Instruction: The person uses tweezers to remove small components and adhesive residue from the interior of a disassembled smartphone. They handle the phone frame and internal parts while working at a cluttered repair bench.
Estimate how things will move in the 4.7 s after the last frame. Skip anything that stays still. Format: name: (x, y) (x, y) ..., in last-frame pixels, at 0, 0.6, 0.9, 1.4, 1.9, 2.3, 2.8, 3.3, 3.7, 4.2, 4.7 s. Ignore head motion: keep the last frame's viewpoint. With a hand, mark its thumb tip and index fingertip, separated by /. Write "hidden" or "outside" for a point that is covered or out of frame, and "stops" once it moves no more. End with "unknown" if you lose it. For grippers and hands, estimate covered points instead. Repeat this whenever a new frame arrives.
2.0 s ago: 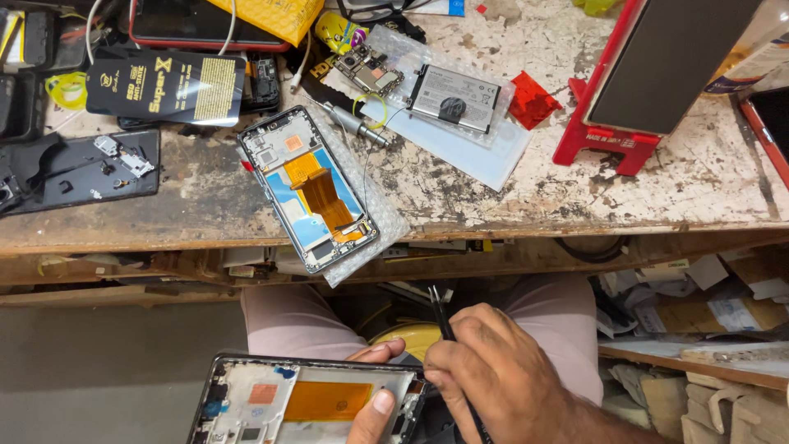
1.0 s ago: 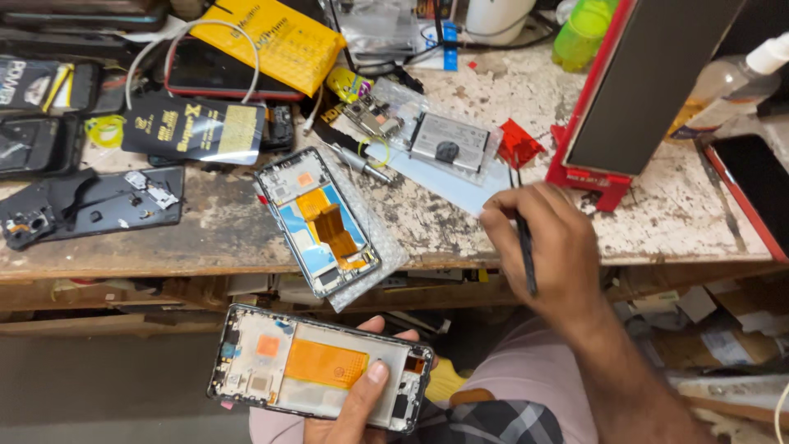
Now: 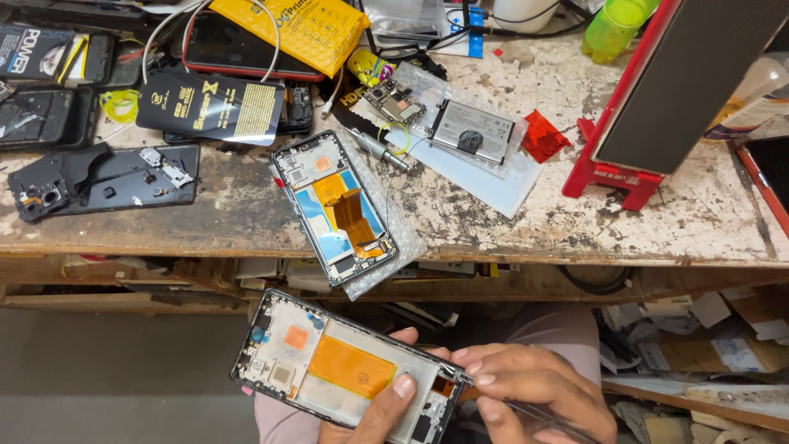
silver phone frame with orange flex strip: (348, 370) (345, 382) (344, 385) (345, 390) (345, 388) (344, 390) (350, 397) (354, 398) (359, 387) stops
black tweezers: (524, 406) (518, 412) (518, 416) (514, 421) (515, 418) (512, 422) (521, 371) (493, 372) stops
left hand: (407, 377)/(404, 334) (397, 391)/(348, 340) (394, 387)/(337, 338) (396, 392)/(342, 342) (404, 397)/(401, 357) (406, 397)/(404, 357) (417, 406)/(418, 358) (417, 412)/(417, 363) (417, 407)/(415, 358) (416, 407)/(414, 356) (409, 404)/(419, 357)
right hand: (487, 378)/(488, 375) (474, 381)/(484, 384) (482, 386)/(486, 390) (469, 390)/(476, 389) (471, 391)/(477, 389) (467, 392)/(474, 391) (483, 368)/(465, 356) (443, 391)/(461, 382) (437, 379)/(457, 371) (432, 376)/(456, 372) (443, 391)/(452, 375)

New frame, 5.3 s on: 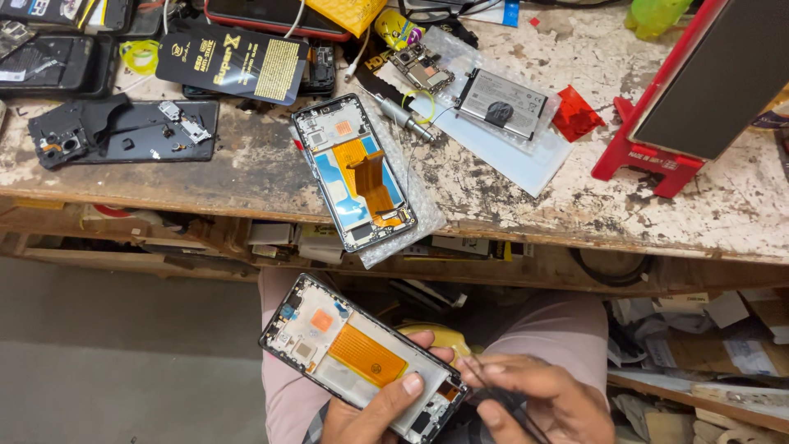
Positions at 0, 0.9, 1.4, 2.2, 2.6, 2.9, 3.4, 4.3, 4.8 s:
silver phone frame with orange flex strip: (362, 358) (360, 373) (362, 373) (363, 372) (362, 372) (363, 372) (364, 375) (362, 364) (351, 354)
black tweezers: (508, 405) (512, 422) (517, 430) hidden hidden hidden hidden (536, 413) (490, 361)
left hand: (411, 380)/(420, 340) (411, 391)/(417, 348) (412, 392)/(418, 352) (413, 394)/(421, 352) (411, 394)/(420, 354) (414, 395)/(420, 356) (416, 396)/(420, 353) (419, 386)/(420, 346) (417, 365)/(418, 324)
right hand: (491, 393)/(494, 363) (473, 399)/(479, 394) (481, 405)/(489, 398) (481, 422)/(486, 412) (478, 423)/(478, 411) (482, 422)/(484, 408) (483, 426)/(489, 410) (503, 391)/(509, 382) (456, 397)/(462, 383)

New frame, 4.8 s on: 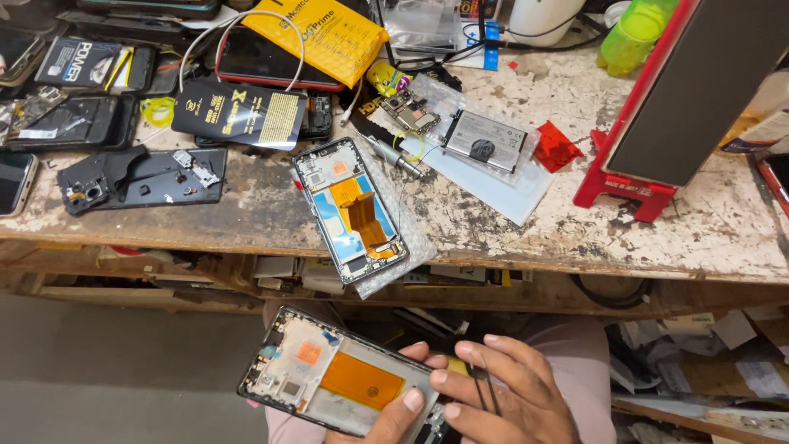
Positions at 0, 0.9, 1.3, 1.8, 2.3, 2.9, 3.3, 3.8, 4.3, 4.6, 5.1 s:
silver phone frame with orange flex strip: (353, 382) (342, 384) (346, 385) (356, 382) (356, 389) (368, 389) (373, 385) (390, 391) (386, 402) (387, 400) (386, 393)
black tweezers: (483, 386) (472, 392) (475, 383) (525, 376) (495, 375) (487, 368) (490, 377) (506, 382) (491, 400) (488, 395) (499, 389)
left hand: (417, 393)/(418, 352) (403, 396)/(403, 358) (404, 399)/(402, 358) (414, 398)/(414, 357) (418, 402)/(414, 357) (422, 411)/(425, 360) (422, 409)/(433, 360) (385, 428)/(406, 359) (383, 379)/(391, 352) (379, 373)/(393, 346) (350, 364)/(389, 329)
right hand: (452, 422)/(457, 409) (451, 437)/(443, 402) (455, 439)/(447, 400) (475, 385)/(478, 371) (440, 387)/(451, 371) (439, 382)/(452, 371) (437, 391)/(455, 379) (456, 404)/(481, 391) (447, 422)/(468, 408) (447, 420)/(465, 405) (454, 404)/(472, 386)

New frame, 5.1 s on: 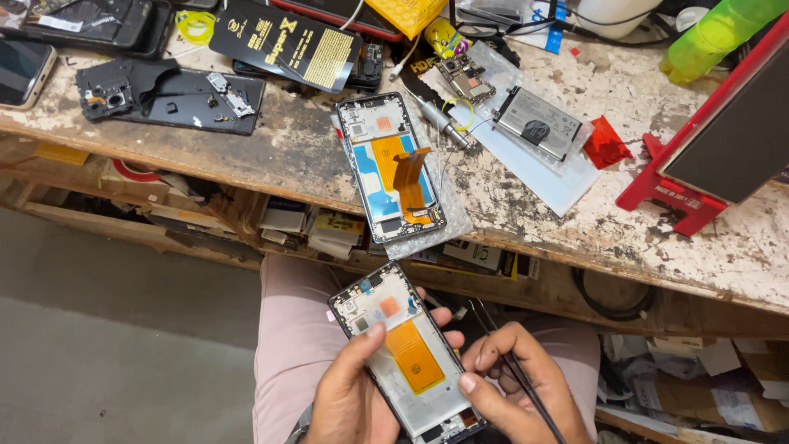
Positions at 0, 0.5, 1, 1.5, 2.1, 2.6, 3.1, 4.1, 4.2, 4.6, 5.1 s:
silver phone frame with orange flex strip: (407, 358) (409, 358) (423, 377) (413, 359) (423, 344) (423, 349) (420, 351) stops
black tweezers: (517, 371) (528, 370) (530, 355) (527, 357) (512, 385) (482, 372) (475, 364) (475, 363) (475, 362) (481, 365) (516, 390)
left hand: (376, 323)/(415, 295) (365, 322)/(420, 295) (388, 335)/(453, 317) (387, 327)/(425, 297) (361, 309)/(421, 282) (360, 313)/(424, 285) (356, 319)/(422, 287) stops
right hand: (468, 378)/(488, 364) (527, 366)/(490, 358) (551, 329)/(491, 332) (508, 343)/(491, 339) (501, 385)/(520, 369) (476, 390)/(500, 383) (472, 382)/(495, 376) (475, 381)/(500, 375) (475, 382)/(501, 377) (481, 377)/(503, 369) (489, 383)/(508, 375)

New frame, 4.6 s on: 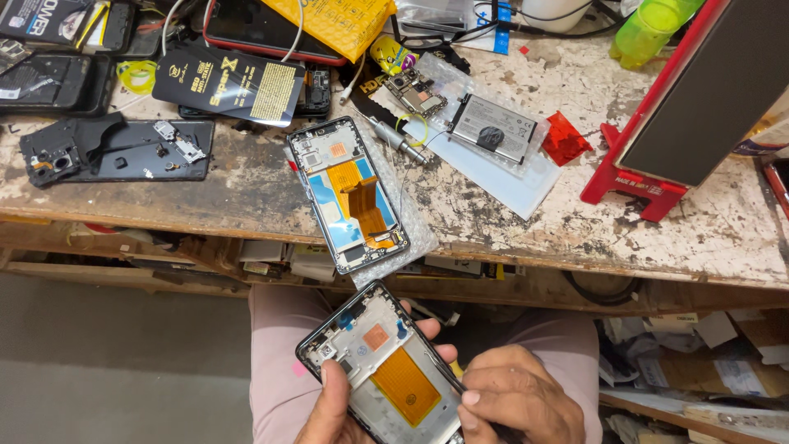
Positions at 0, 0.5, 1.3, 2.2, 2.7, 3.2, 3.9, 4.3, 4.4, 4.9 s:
silver phone frame with orange flex strip: (394, 379) (392, 382) (392, 386) (389, 378) (371, 369) (372, 373) (372, 373) (374, 363) (375, 360) (380, 342)
black tweezers: (454, 386) (491, 407) (511, 410) (531, 387) (518, 440) (517, 437) (543, 421) (592, 391) (598, 396) hidden
left hand: (320, 354)/(393, 309) (320, 358)/(393, 313) (319, 358)/(395, 317) (319, 353)/(393, 316) (297, 347)/(364, 300) (295, 350)/(365, 303) (288, 340)/(365, 300) (231, 381)/(390, 305) (226, 372)/(387, 294) (285, 319)/(368, 264)
right hand: (456, 397)/(474, 389) (465, 403)/(481, 393) (479, 401)/(488, 390) (507, 396)/(507, 380) (479, 419)/(493, 405) (475, 410)/(486, 401) (519, 416)/(522, 398) (603, 406)/(605, 377) (626, 406)/(617, 379) (498, 425)/(524, 403)

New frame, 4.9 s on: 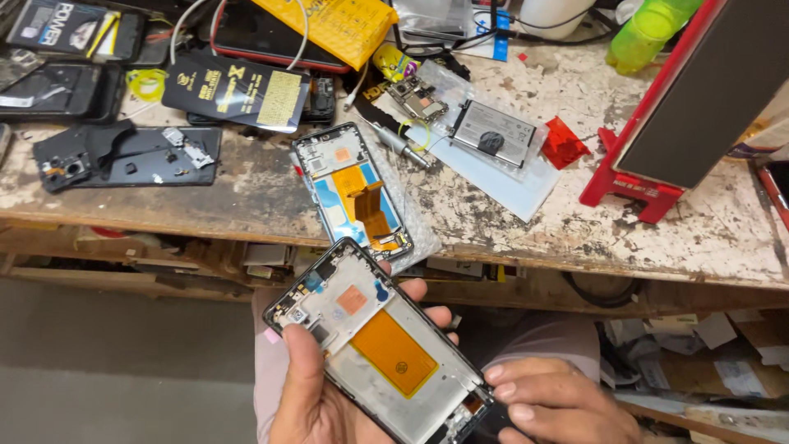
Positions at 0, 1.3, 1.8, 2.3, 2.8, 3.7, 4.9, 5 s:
silver phone frame with orange flex strip: (381, 349) (375, 363) (375, 363) (345, 368) (325, 346) (320, 331) (349, 334) (345, 329)
black tweezers: hidden (541, 417) (536, 418) (601, 310) (508, 229) (493, 223) (476, 176) (476, 176)
left hand: (287, 327)/(369, 271) (276, 344)/(363, 285) (277, 345)/(364, 283) (240, 351)/(331, 293) (280, 311)/(332, 282) (294, 299)/(338, 281) (332, 319)/(364, 297) (332, 316)/(365, 293)
right hand: (499, 429)/(525, 408) (507, 407)/(511, 396) (504, 411)/(510, 399) (571, 301)/(573, 287) (510, 233)/(496, 206) (519, 231)/(488, 201) (409, 286)/(431, 193) (417, 282)/(436, 191)

